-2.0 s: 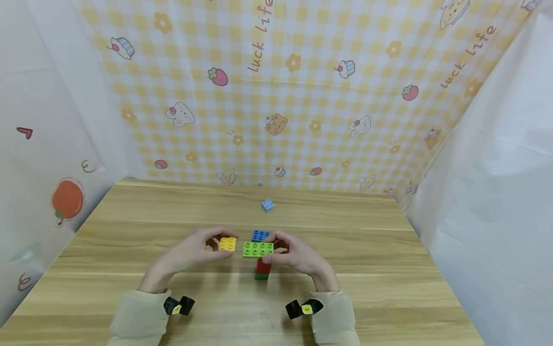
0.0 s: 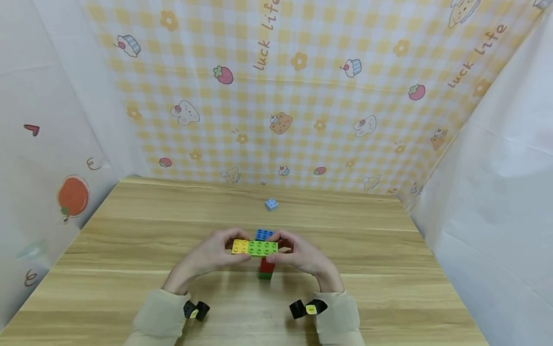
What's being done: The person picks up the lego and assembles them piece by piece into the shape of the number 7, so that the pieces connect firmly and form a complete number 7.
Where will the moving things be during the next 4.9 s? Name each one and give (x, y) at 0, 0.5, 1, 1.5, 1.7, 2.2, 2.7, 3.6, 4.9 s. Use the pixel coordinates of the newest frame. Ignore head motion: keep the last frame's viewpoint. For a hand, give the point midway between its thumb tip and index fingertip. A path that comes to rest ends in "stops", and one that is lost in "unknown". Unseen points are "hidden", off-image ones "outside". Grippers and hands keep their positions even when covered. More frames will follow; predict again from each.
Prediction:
long blue lego brick: (265, 235) (265, 235) (265, 235) (265, 235) (265, 235) (265, 235) (268, 235) (270, 220) (250, 243)
right hand: (264, 255) (271, 243) (278, 235) (282, 231) (283, 228) (272, 235) (269, 239) (270, 225) (251, 246)

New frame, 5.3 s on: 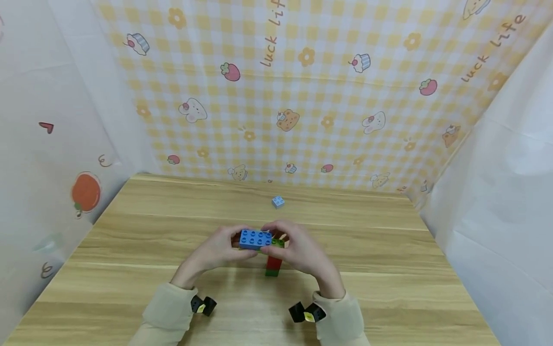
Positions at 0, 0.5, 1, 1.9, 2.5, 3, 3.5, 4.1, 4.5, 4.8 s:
right hand: (257, 243) (257, 245) (256, 245) (257, 248) (256, 248) (256, 248) (256, 249) (255, 248) (256, 246) (267, 236)

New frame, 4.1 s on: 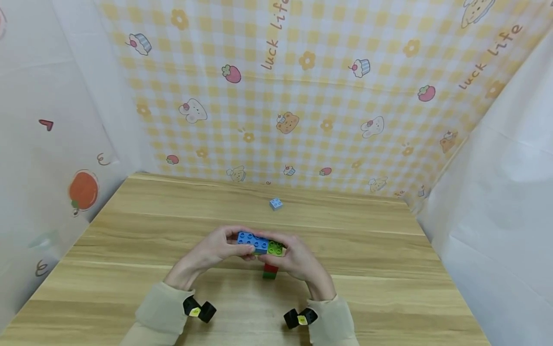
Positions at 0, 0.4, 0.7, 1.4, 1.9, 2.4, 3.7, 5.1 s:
small light blue lego brick: (276, 204) (276, 204) (276, 204) (276, 204) (276, 204) (276, 204) (273, 206) (275, 222)
right hand: (253, 249) (254, 248) (264, 237) (297, 224) (296, 214) (285, 207) (271, 207) (270, 224)

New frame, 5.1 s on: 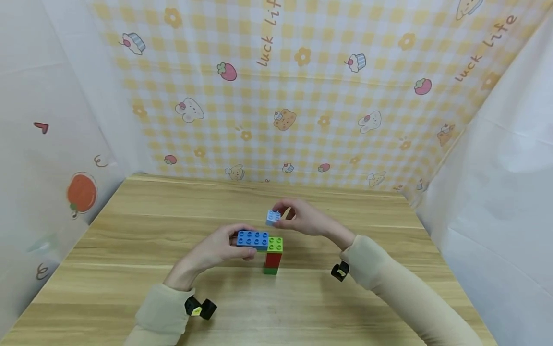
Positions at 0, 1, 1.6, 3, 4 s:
small light blue lego brick: (273, 218) (278, 234) (277, 238) stops
right hand: (269, 221) (275, 236) (275, 241) (273, 248) (274, 248)

